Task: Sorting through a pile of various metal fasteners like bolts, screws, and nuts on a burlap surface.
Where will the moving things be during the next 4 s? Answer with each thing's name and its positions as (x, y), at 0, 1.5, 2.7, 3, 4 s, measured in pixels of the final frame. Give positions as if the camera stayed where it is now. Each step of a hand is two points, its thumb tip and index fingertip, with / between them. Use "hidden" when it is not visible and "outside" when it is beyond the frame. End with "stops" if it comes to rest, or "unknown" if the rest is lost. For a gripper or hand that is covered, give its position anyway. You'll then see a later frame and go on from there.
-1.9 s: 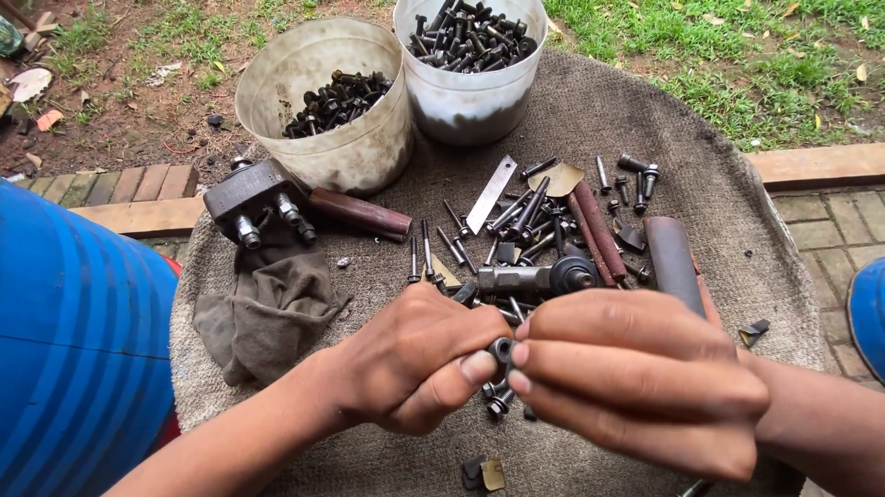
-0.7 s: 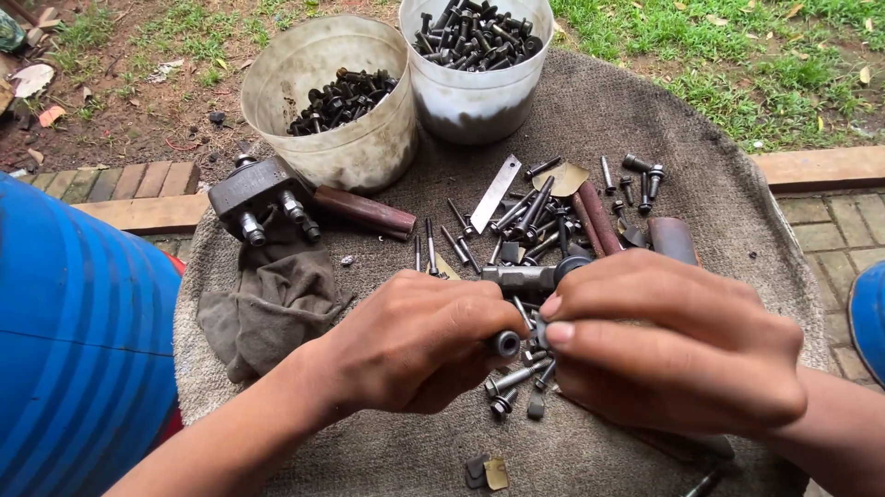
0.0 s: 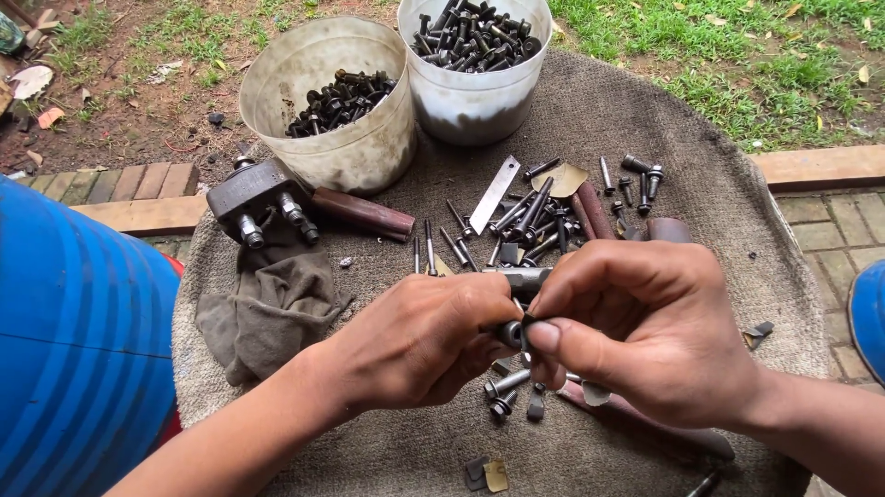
dark socket-head bolt: (512, 333) (514, 314) stops
small scrap of sandpaper: (527, 326) (527, 314) (522, 303) (527, 310) hidden
left hand: (499, 348)/(514, 319) (510, 326)/(497, 322) stops
right hand: (533, 336)/(539, 321) (528, 314)/(523, 312) (529, 305)/(524, 310) (528, 306)/(523, 312) (529, 315)/(521, 320)

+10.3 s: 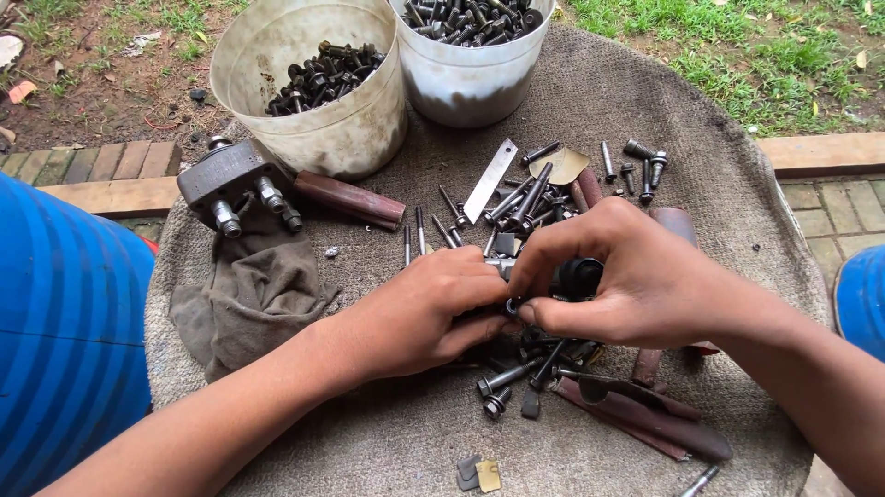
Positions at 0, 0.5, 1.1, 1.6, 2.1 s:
small scrap of sandpaper: (519, 305) (519, 308) (525, 298) (518, 289) (515, 275)
right hand: (523, 309)/(518, 302) (534, 304)/(515, 312) (533, 292)/(518, 299) (530, 290)/(513, 289) (528, 288)/(527, 279)

